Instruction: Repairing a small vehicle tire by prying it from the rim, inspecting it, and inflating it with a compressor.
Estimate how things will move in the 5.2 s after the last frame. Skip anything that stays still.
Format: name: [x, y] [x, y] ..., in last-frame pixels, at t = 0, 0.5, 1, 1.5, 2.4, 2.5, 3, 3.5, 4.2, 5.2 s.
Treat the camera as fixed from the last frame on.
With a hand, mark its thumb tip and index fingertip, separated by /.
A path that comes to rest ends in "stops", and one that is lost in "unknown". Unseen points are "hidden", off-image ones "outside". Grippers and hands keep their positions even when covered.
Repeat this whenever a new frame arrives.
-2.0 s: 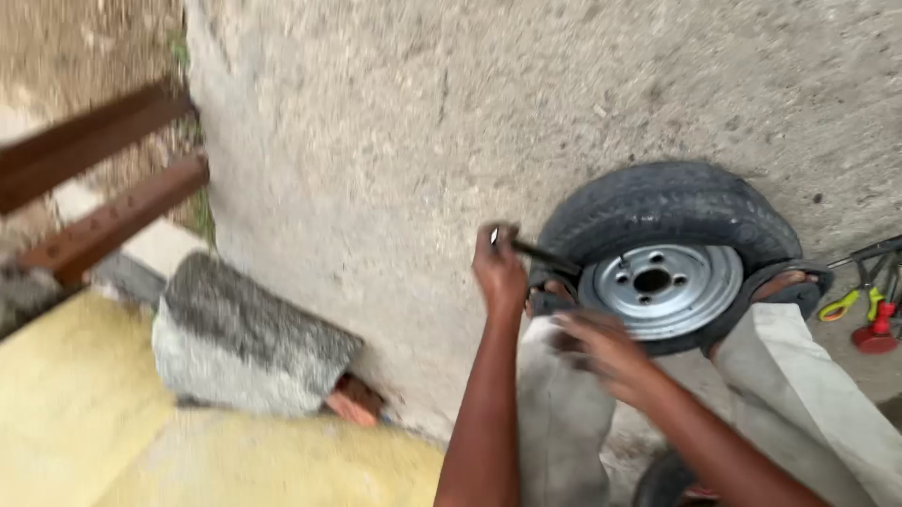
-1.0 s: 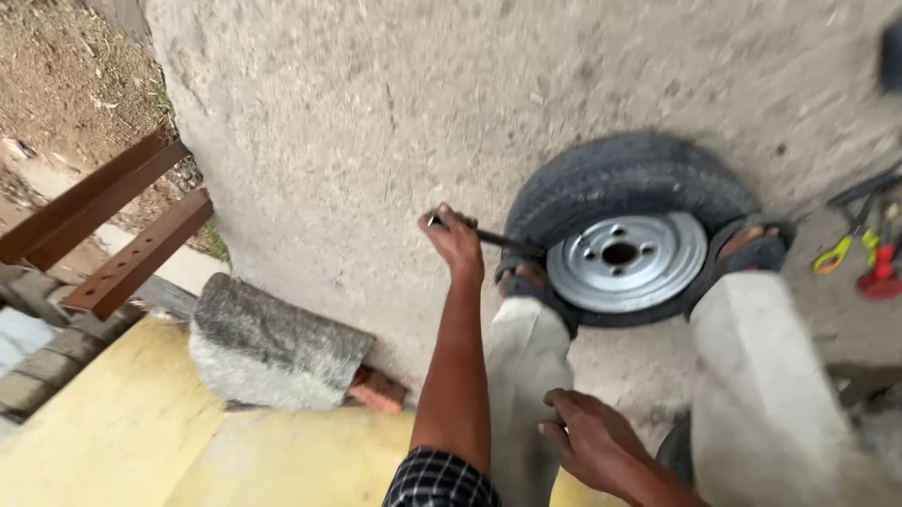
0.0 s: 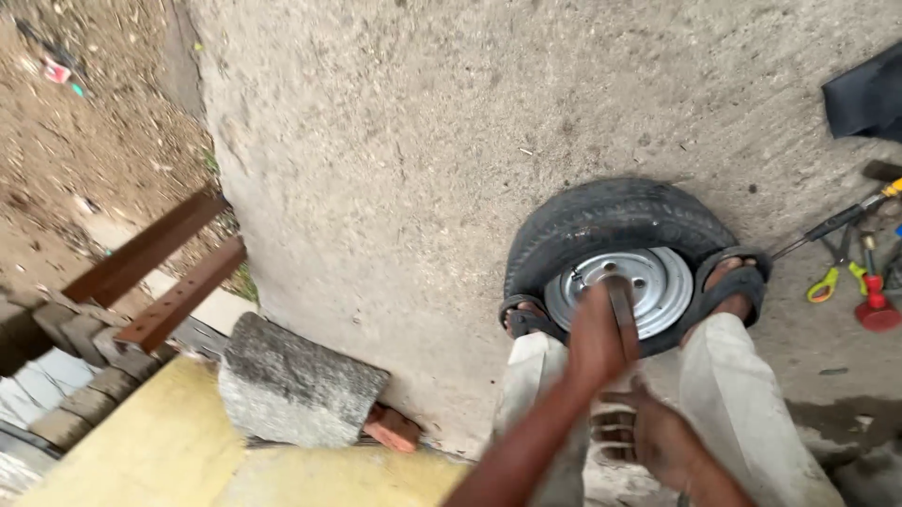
metal tire lever: [623, 317] [598, 343] [609, 326] [606, 328] [617, 357] [610, 356] [597, 356] [499, 290] [679, 353] [666, 354]
left hand: [623, 305]/[620, 285] [570, 353]/[567, 350] [581, 302]/[579, 301] [578, 304]/[574, 304] [575, 305]/[575, 299] [595, 318]/[594, 317] [644, 383]/[599, 352] [513, 282]/[514, 274] [577, 366]/[573, 364] [670, 310]/[666, 303]
right hand: [635, 380]/[598, 401] [622, 382]/[629, 399] [624, 346]/[635, 353] [621, 353]/[635, 360] [645, 389]/[616, 403] [639, 393]/[613, 408] [615, 380]/[594, 377] [534, 263]/[524, 266] [686, 401]/[676, 425] [662, 376]/[650, 395]

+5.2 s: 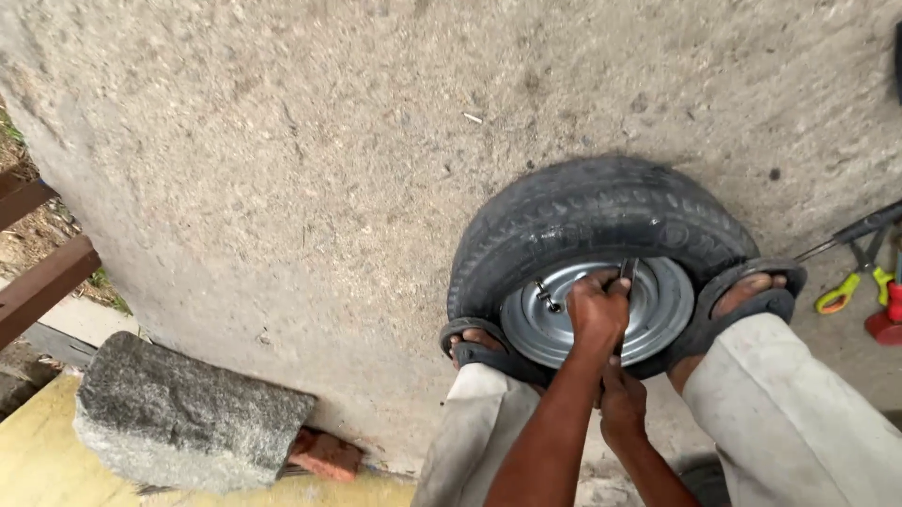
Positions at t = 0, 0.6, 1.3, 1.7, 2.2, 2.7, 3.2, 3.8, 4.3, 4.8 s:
metal tire lever: [620, 335] [623, 353] [632, 383] [683, 342] [659, 269] [674, 263] [702, 228] [706, 241] [741, 277] [656, 302]
left hand: [628, 283]/[622, 275] [630, 284]/[630, 286] [633, 375]/[650, 363] [661, 325]/[682, 311] [661, 275]/[683, 276] [472, 418]/[487, 398] [402, 435]/[426, 403] [444, 408]/[459, 392] [473, 379]/[479, 365] [505, 371]/[504, 375]
right hand: [613, 359]/[601, 382] [620, 372]/[604, 403] [637, 416]/[619, 388] [642, 349]/[624, 333] [714, 277]/[701, 258] [729, 267]/[728, 263] [749, 212]/[736, 206] [768, 201]/[768, 192] [802, 337]/[802, 291] [670, 366]/[674, 380]

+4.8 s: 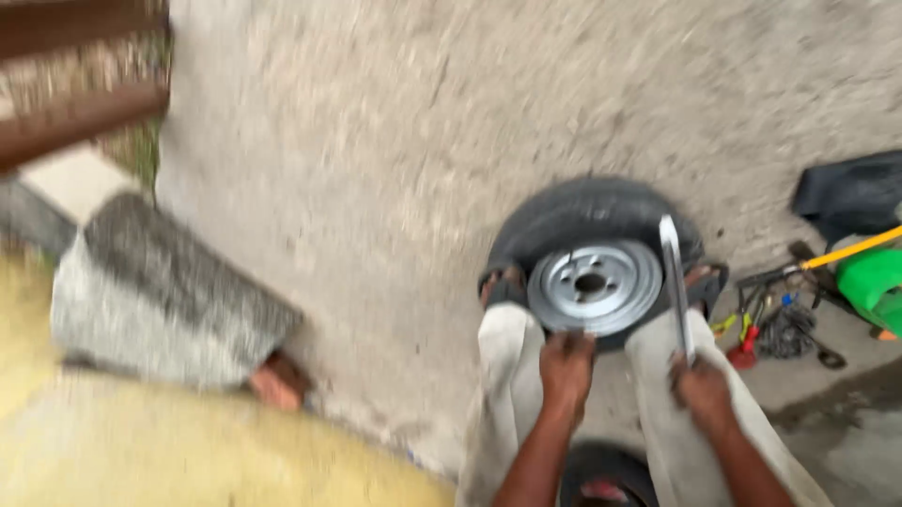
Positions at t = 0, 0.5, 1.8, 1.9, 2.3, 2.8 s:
metal tire lever: [678, 296] [608, 315] [612, 305] [614, 298] [641, 285] [607, 191]
left hand: [592, 323]/[584, 327] [606, 277]/[603, 276] [616, 257]/[620, 269] [614, 253]/[619, 261] [621, 254]/[625, 244] [621, 226]/[618, 217]
right hand: [681, 346]/[679, 358] [613, 348]/[605, 371] [605, 337]/[599, 357] [608, 329]/[604, 355] [645, 305]/[636, 313] [617, 167]/[610, 171]

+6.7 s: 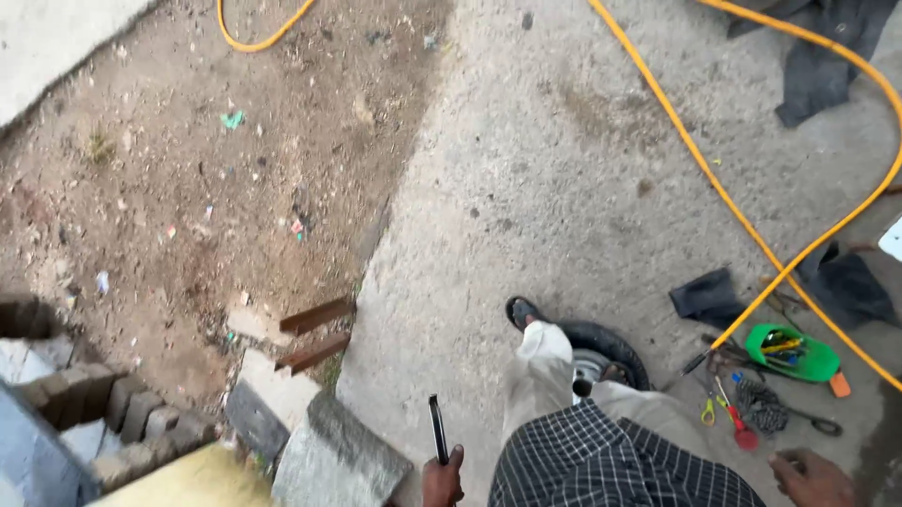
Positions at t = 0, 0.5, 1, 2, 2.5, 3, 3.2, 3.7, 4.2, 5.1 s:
metal tire lever: [440, 437] [426, 447] [410, 459] outside hidden hidden hidden [682, 314] [677, 355] [677, 355]
small black tire on silver rim: [589, 377] [589, 377] [589, 377] [589, 377] [589, 377] [589, 377] [589, 377] [602, 397] [615, 420] [611, 414]
right hand: [770, 459]/[784, 459] [776, 457]/[792, 455] [684, 473]/[689, 461] outside [727, 475]/[738, 448] outside outside [697, 334]/[709, 335] [591, 354]/[595, 332] [682, 399]/[682, 406]

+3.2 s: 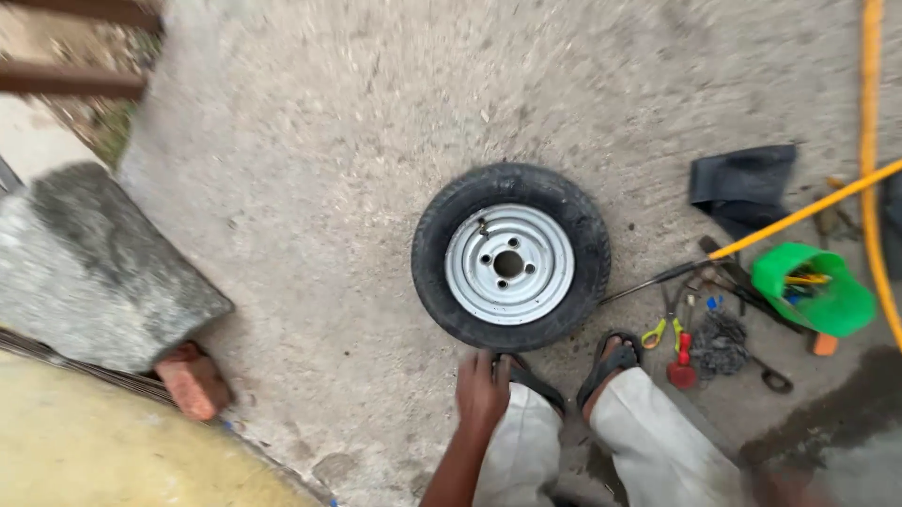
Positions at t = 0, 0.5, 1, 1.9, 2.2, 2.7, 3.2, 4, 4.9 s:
metal tire lever: hidden [670, 163] [645, 227] stops
small black tire on silver rim: [509, 262] [528, 267] [536, 289] [533, 284] [527, 300] [525, 252] [515, 244] [491, 232] [506, 252]
left hand: [511, 372]/[491, 353] [558, 281]/[536, 275] [569, 277]/[550, 274] [560, 309]/[537, 279] [560, 273]/[539, 277] [500, 228]/[477, 217] [467, 266]/[408, 279] [461, 256]/[402, 262] [459, 264]/[400, 265]
right hand: [760, 445]/[760, 424] [674, 192]/[688, 196] [530, 201]/[542, 170] [622, 269]/[616, 270] [655, 228]/[658, 183] [587, 255]/[634, 203] [585, 258]/[617, 231] [530, 256]/[530, 236] [527, 272]/[531, 259]

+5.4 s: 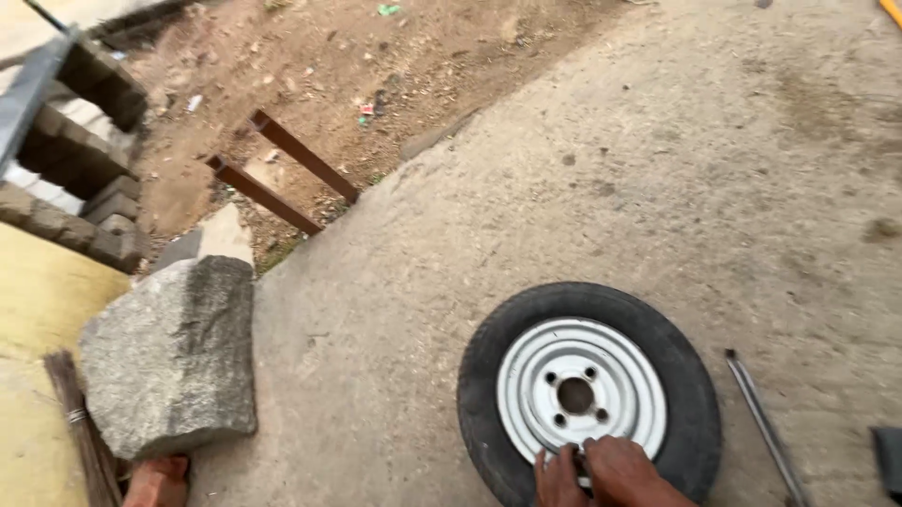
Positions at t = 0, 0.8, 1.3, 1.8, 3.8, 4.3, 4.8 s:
left hand: [598, 460]/[577, 456] [588, 461]/[587, 455] [590, 461]/[581, 461] [570, 453]/[567, 444] [583, 475]/[572, 461] outside/[587, 481] [591, 497]/[581, 486]
right hand: [589, 470]/[591, 453] [599, 466]/[612, 448] [593, 473]/[595, 464] [579, 462]/[577, 452] [574, 478]/[583, 463] [695, 425]/[686, 411] outside/[881, 499]

